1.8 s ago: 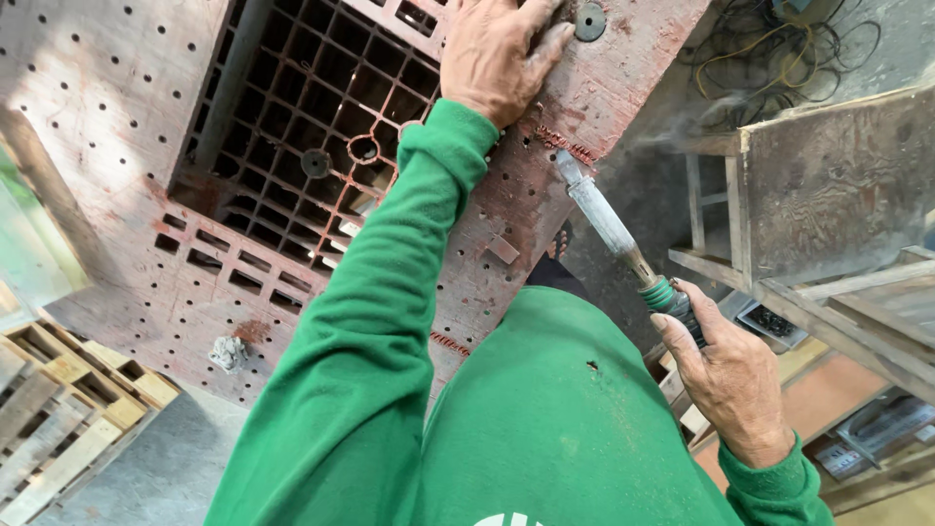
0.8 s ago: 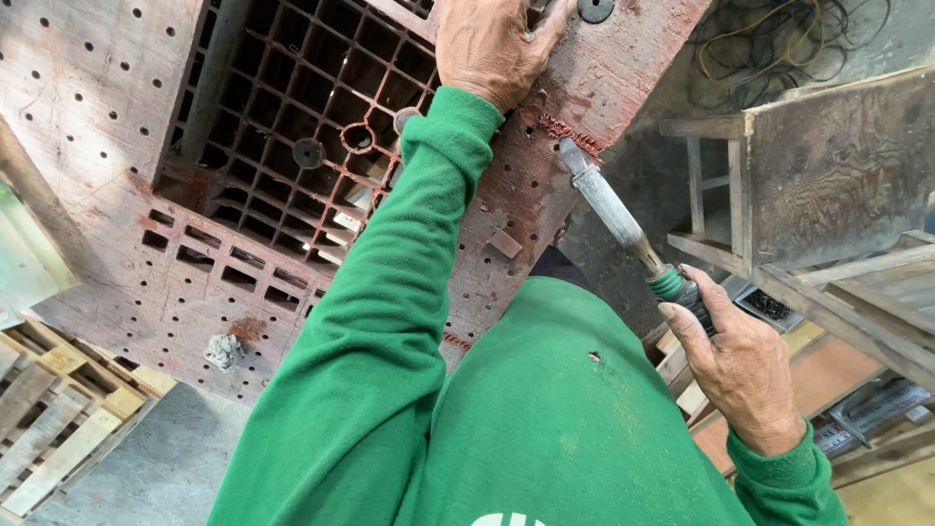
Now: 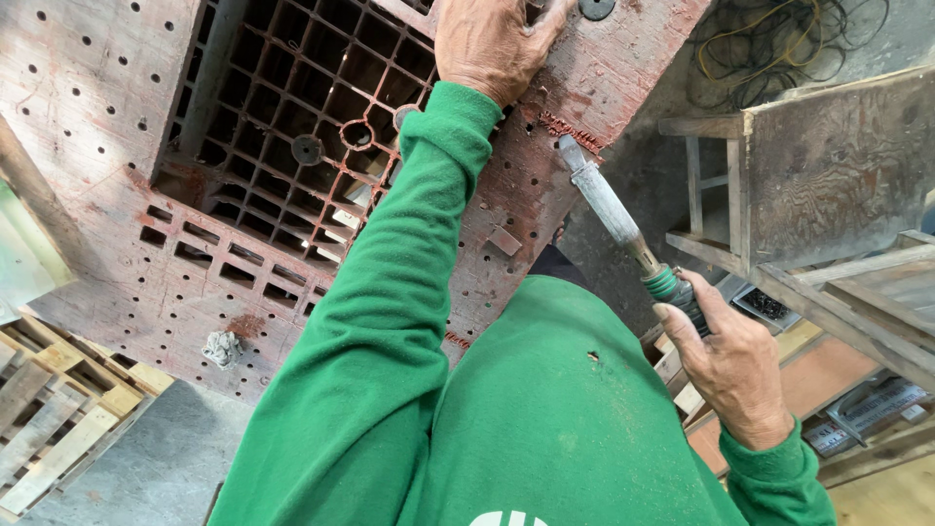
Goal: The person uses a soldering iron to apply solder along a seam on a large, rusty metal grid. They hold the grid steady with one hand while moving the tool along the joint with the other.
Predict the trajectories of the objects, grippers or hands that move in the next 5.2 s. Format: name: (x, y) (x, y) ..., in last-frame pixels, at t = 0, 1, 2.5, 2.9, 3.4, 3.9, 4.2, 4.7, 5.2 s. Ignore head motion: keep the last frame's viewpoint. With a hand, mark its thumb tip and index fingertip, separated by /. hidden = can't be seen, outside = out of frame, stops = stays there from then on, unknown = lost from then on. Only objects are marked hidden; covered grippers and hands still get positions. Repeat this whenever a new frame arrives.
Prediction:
left hand: outside (568, 4)/outside (509, 223)/(528, 219) (504, 217)/(523, 215) (499, 215)/(524, 210) (519, 218)/(549, 212) (556, 251)/(504, 221) (529, 212)/(441, 161) (530, 211)/(443, 155)
right hand: (661, 310)/(680, 272) (677, 319)/(691, 283) (709, 283)/(700, 230) (688, 286)/(685, 235) (692, 293)/(690, 243) (694, 290)/(695, 236) (701, 290)/(699, 237) (695, 289)/(696, 234) (683, 299)/(688, 247)

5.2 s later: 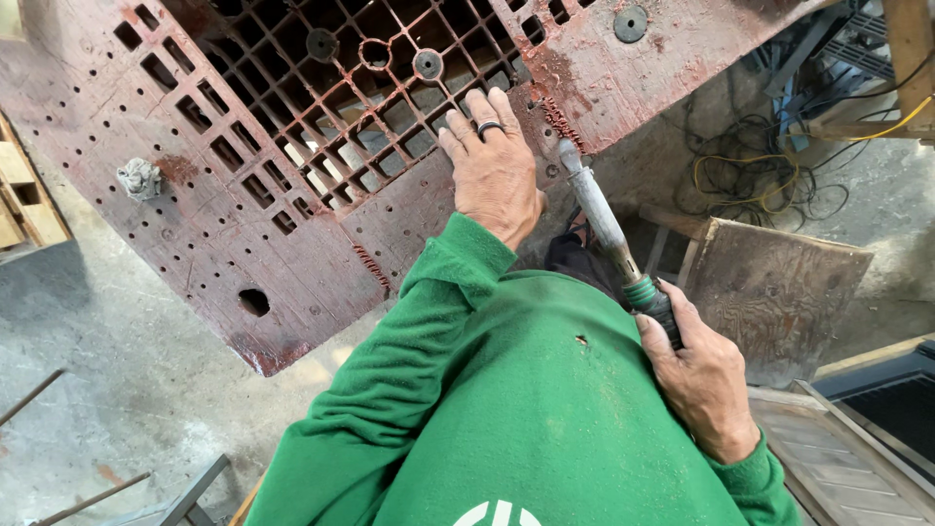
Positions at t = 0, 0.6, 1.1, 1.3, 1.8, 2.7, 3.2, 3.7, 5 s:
soldering iron with green handle: (621, 254) (621, 253) (615, 253) (616, 251) (618, 252) (624, 256) (621, 255) (627, 250) (642, 268)
right hand: (641, 318)/(663, 274) (639, 320)/(663, 280) (632, 320)/(660, 278) (632, 319)/(661, 276) (634, 318)/(662, 276) (641, 324)/(665, 284) (639, 322)/(665, 281) (652, 314)/(674, 270) (673, 332)/(690, 287)

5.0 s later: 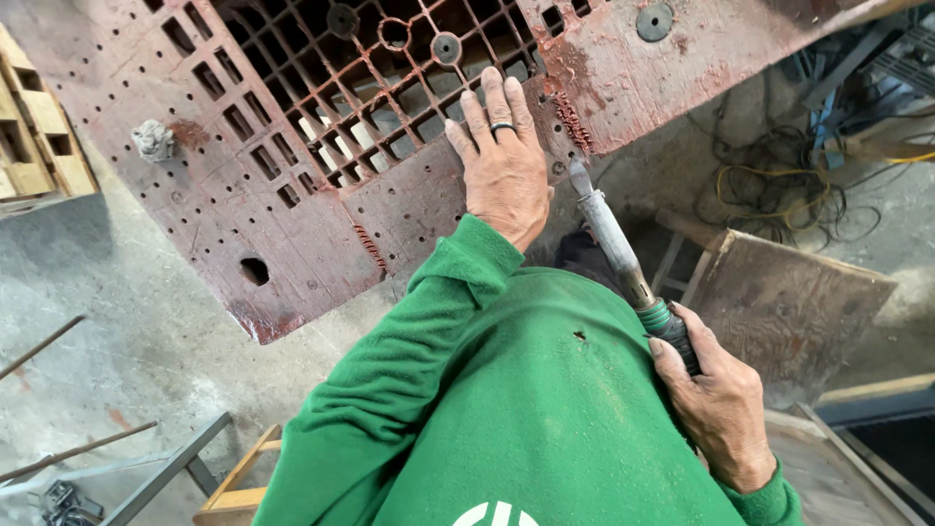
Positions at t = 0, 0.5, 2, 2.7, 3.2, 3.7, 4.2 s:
left hand: (542, 175)/(504, 81) (550, 180)/(514, 80) (559, 200)/(528, 85) stops
right hand: (654, 344)/(677, 300) (638, 344)/(666, 305) (634, 341)/(667, 300) (648, 338)/(676, 294) (642, 335)/(667, 296) (628, 355)/(655, 320) (628, 349)/(659, 316)

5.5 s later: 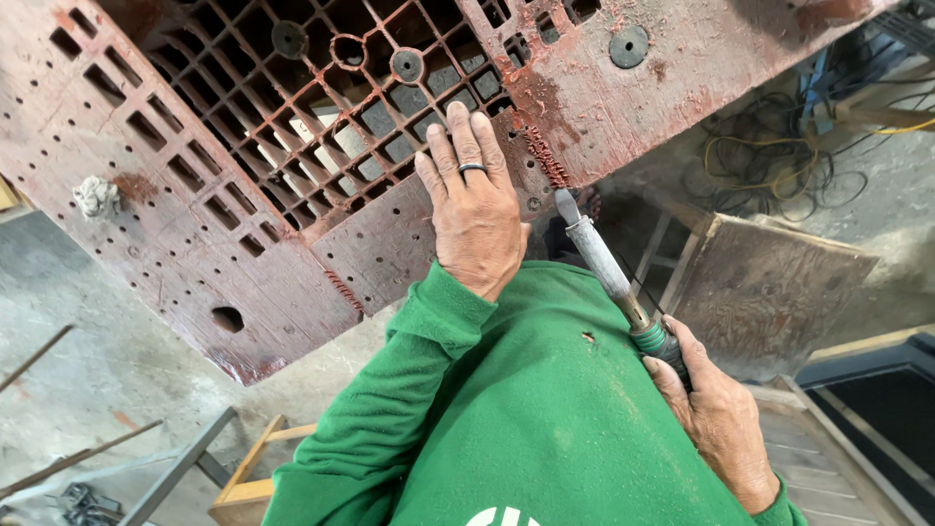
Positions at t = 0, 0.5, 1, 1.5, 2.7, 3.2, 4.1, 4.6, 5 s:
soldering iron with green handle: (627, 300) (638, 274) (659, 264) (661, 290) (681, 294) (698, 280) (705, 276) (697, 268) (706, 256)
small reddish plastic strip: hidden (431, 246) (426, 242) (445, 250) (528, 277) (575, 235) (581, 227) (574, 221) (564, 220)
left hand: (515, 205)/(471, 109) (398, 219)/(368, 185) (430, 249)/(409, 227) (459, 262)/(448, 243) (528, 299)/(526, 285) (572, 257)/(576, 252) (577, 242)/(582, 245) (571, 236)/(577, 240) (564, 234)/(573, 238)
right hand: (651, 365)/(674, 316) (677, 336)/(686, 286) (713, 327)/(702, 286) (677, 364)/(686, 320) (751, 358)/(727, 347) (784, 335)/(751, 330) (780, 331)/(752, 320) (776, 327)/(753, 317) (783, 323)/(753, 296)

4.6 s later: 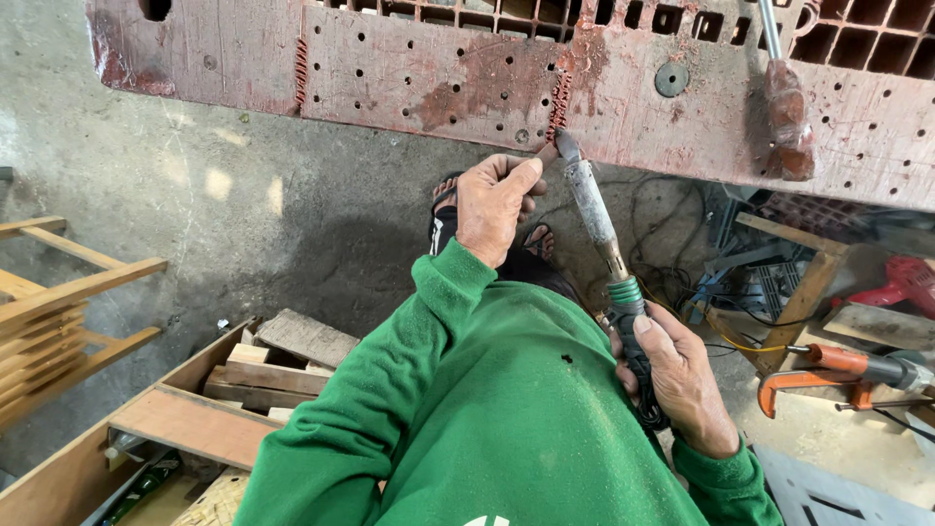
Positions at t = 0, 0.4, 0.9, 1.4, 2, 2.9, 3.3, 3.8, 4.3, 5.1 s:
soldering iron with green handle: (611, 250) (624, 243) (635, 243) (645, 241) (623, 257) (584, 279) (573, 279) (575, 265) (568, 272) (576, 270)
small reddish plastic strip: (545, 155) (540, 146) (536, 135) (536, 137) (503, 158) (503, 126) (503, 124) (502, 124) (510, 117) (504, 104)
left hand: (535, 163)/(534, 174) (533, 156)/(534, 168) (533, 146)/(538, 161) (530, 147)/(533, 162) (498, 171)/(502, 177) (498, 135)/(493, 131) (497, 133)/(493, 131) (496, 135)/(492, 133) (501, 129)/(497, 124) (495, 120)/(489, 117)
right hand: (642, 318)/(619, 316) (649, 317)/(629, 300) (659, 317)/(639, 293) (667, 319)/(647, 294) (649, 330)/(631, 309) (609, 344)/(585, 352) (587, 340)/(567, 340) (580, 331)/(569, 318) (576, 339)/(560, 332) (577, 337)/(566, 327)

